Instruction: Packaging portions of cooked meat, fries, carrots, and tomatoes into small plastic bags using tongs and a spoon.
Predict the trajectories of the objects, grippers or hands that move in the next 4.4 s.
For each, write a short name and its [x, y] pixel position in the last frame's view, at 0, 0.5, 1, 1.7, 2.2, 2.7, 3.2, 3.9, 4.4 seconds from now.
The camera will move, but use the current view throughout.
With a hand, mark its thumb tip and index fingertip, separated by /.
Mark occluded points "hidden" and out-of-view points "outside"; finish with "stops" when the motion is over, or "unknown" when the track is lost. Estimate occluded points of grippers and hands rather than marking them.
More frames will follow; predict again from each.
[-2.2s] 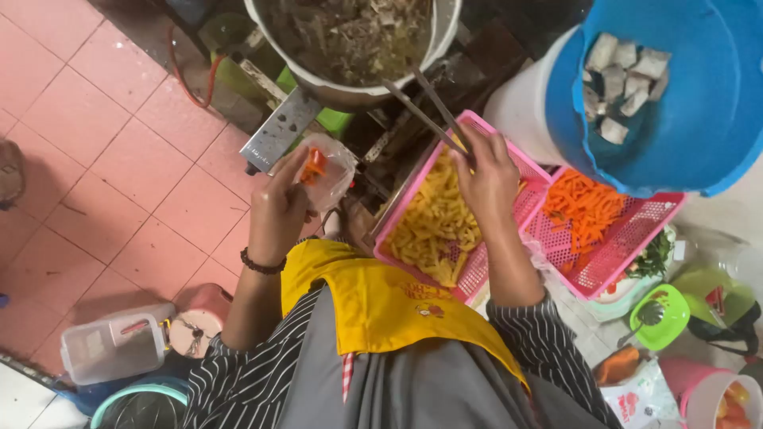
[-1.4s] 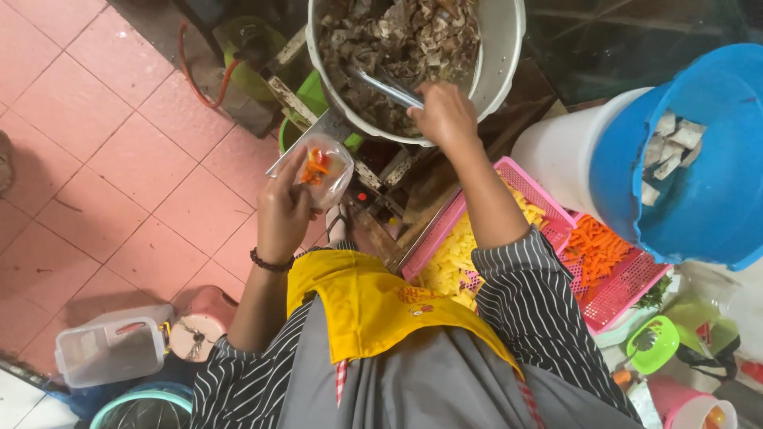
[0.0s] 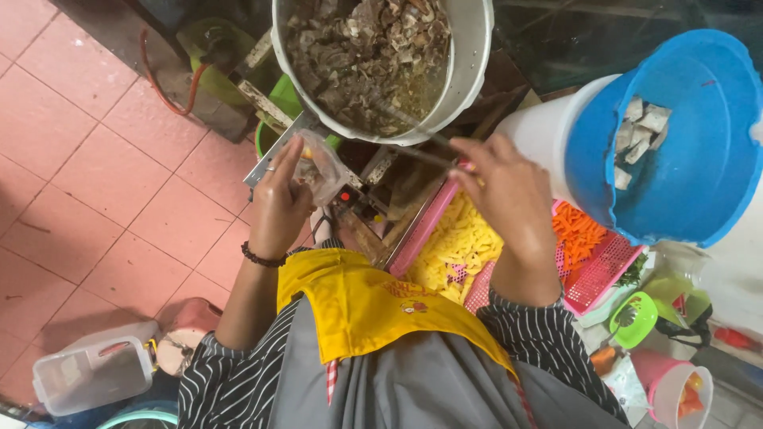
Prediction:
metal tongs: [423, 143] [479, 57] [482, 51] hidden hidden [438, 82] [431, 74] [420, 63] [425, 80]
small clear plastic bag with meat and vegetables: [312, 167] [305, 182] [310, 180] [299, 179] [307, 186] [313, 188] [303, 189] [295, 186] [291, 188]
left hand: [302, 186]/[299, 139] [295, 202]/[287, 154] [297, 200]/[288, 147] [283, 197]/[276, 152] [292, 203]/[287, 155] [298, 208]/[287, 157] [291, 209]/[280, 159] [284, 205]/[271, 157] [281, 207]/[266, 160]
right hand: [451, 175]/[455, 143] [448, 61]/[450, 63] [454, 56]/[453, 57] [437, 59]/[437, 59] [460, 81]/[456, 73] [465, 83]/[451, 61] unknown

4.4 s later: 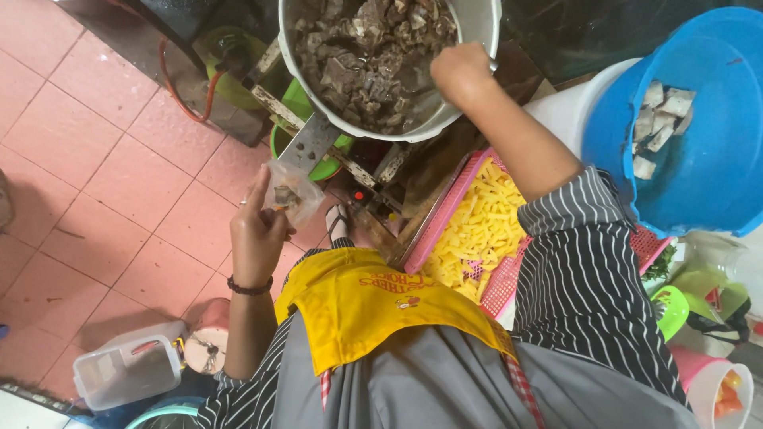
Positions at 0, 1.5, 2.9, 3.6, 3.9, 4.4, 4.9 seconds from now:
metal tongs: [427, 79] outside [375, 93] [371, 149] [359, 176] [431, 189] [564, 271]
small clear plastic bag with meat and vegetables: [290, 194] [273, 200] [266, 201] [294, 165] [311, 172] [350, 217] [486, 280]
left hand: [280, 213]/[264, 167] [265, 223]/[244, 177] [260, 223]/[239, 176] [284, 188]/[273, 138] [299, 191]/[296, 141] [320, 230]/[345, 183] [433, 266]/[473, 267]
right hand: [452, 77]/[453, 76] [419, 12]/outside [398, 112]/[408, 98] [412, 157]/[408, 133] [396, 192]/[397, 167] [436, 243]/[460, 216] [492, 298]/[522, 300]

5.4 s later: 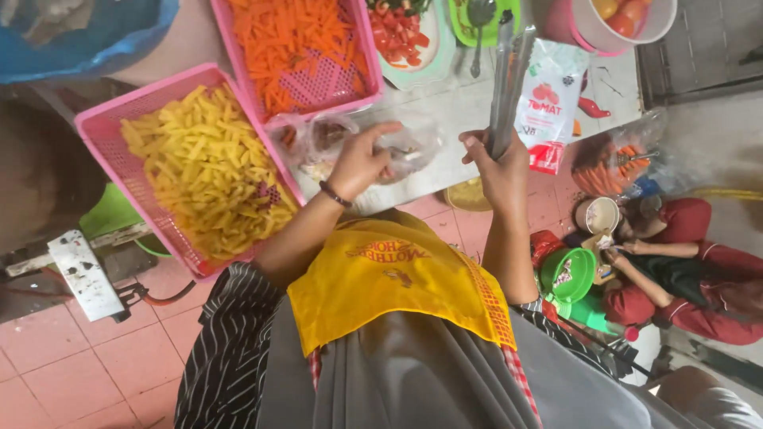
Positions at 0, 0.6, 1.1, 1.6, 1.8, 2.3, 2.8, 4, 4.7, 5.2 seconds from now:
metal tongs: [507, 83] [482, 95] [574, 69] [537, 79] [521, 86] [585, 31] [306, 58] [234, 141] [157, 153] [338, 66]
small clear plastic bag with meat and vegetables: [403, 148] [326, 134] [322, 125] stops
small clear plastic bag: hidden hidden hidden hidden hidden [540, 132] [347, 138] [236, 173] [252, 184] [205, 158]
left hand: [382, 157]/[397, 134] [320, 149]/[316, 128] [266, 148]/[268, 134] [278, 113]/[282, 101] [269, 114]/[273, 102] [241, 137]/[240, 123] [313, 131]/[308, 109] [176, 184]/[183, 160] [227, 180]/[221, 169] [213, 193]/[183, 158]
right hand: [468, 142]/[479, 142] [466, 148]/[475, 149] [526, 117]/[540, 121] [517, 116]/[528, 109] [514, 120]/[524, 120] [539, 110]/[555, 111] [334, 105]/[370, 96] [296, 152]/[276, 161] [262, 167]/[271, 141] [386, 96]/[392, 78]

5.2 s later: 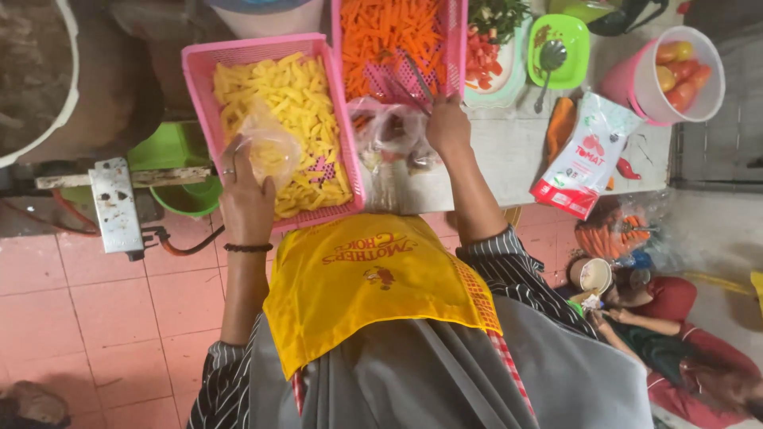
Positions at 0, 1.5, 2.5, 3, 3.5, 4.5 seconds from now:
metal tongs: [415, 86] [393, 109] stops
small clear plastic bag: [267, 145] [233, 190] [262, 186] [274, 183] [283, 172] [234, 183]
metal spoon: [548, 67] [360, 174] [361, 192] [348, 186] [294, 184] [307, 185]
left hand: [265, 180]/[248, 142] [212, 209]/[215, 188] [243, 196]/[246, 179] [278, 198]/[277, 171] [277, 195]/[254, 159] [227, 204]/[206, 166]
right hand: [433, 116]/[441, 100] [380, 179]/[384, 172] [398, 202]/[398, 197] [403, 195]/[400, 190] [374, 201]/[362, 192] [356, 188]/[354, 184]

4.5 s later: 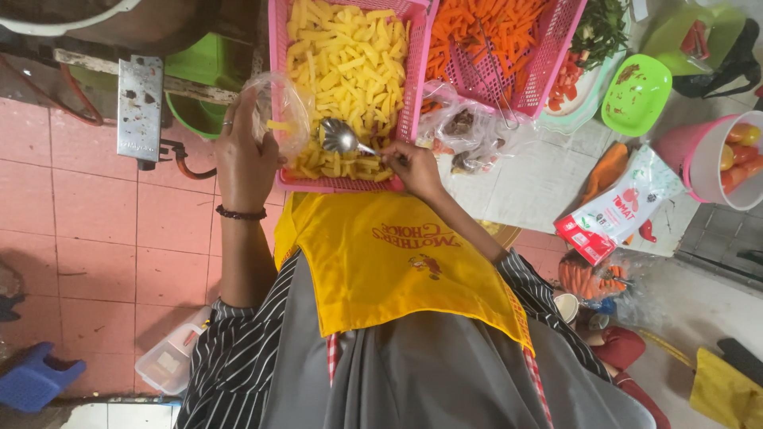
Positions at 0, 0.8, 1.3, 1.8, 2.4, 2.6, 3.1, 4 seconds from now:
metal tongs: [494, 83] [494, 83] [494, 83] outside [430, 36] [459, 17] [425, 14] [411, 28]
small clear plastic bag: [278, 117] [310, 102] [299, 110] [283, 132] [282, 132] [282, 134] [282, 135] [285, 147]
metal spoon: [349, 141] [538, 25] [446, 60] [440, 53] [431, 43] [431, 43] [398, 49] [407, 77]
left hand: [263, 137]/[254, 89] [289, 123]/[292, 73] [280, 135]/[276, 85] [267, 157]/[260, 112] [273, 156]/[256, 113] [270, 160]/[254, 115] [270, 164]/[256, 119] [269, 172]/[256, 129]
right hand: [386, 160]/[386, 155] [533, 85]/[535, 76] [460, 76]/[460, 81] [431, 42]/[428, 34] [446, 77]/[444, 79] [459, 67]/[459, 73] [410, 67]/[411, 65] [447, 12]/[447, 4]

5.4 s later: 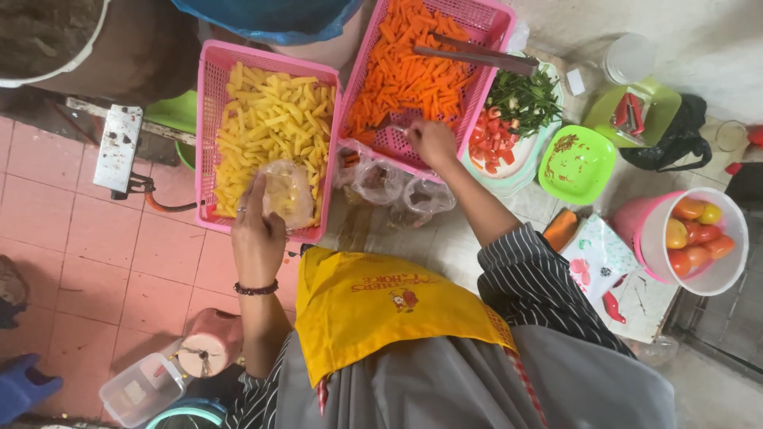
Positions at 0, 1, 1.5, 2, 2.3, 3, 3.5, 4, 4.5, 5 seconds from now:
small clear plastic bag: [285, 194] [338, 161] [310, 174] [299, 182] [306, 180] [307, 182] [309, 180] [311, 181] [311, 183] [311, 175]
metal spoon: [387, 123] [367, 157] [389, 79] [433, 115] [393, 131] [389, 134] [381, 130] [377, 134] [375, 139] [350, 152]
left hand: [266, 215]/[259, 176] [319, 180]/[312, 142] [299, 195]/[287, 156] [287, 204]/[275, 164] [292, 201]/[283, 162] [300, 198]/[291, 162] [305, 197]/[293, 162] [307, 199]/[295, 164] [306, 201]/[293, 164] [301, 193]/[293, 155]
right hand: [405, 133]/[411, 133] [406, 170]/[416, 172] [428, 123]/[415, 96] [455, 126]/[448, 120] [419, 140]/[417, 136] [415, 145]/[414, 142] [407, 146]/[406, 142] [407, 147]/[405, 142] [405, 151]/[402, 146] [407, 175]/[399, 165]

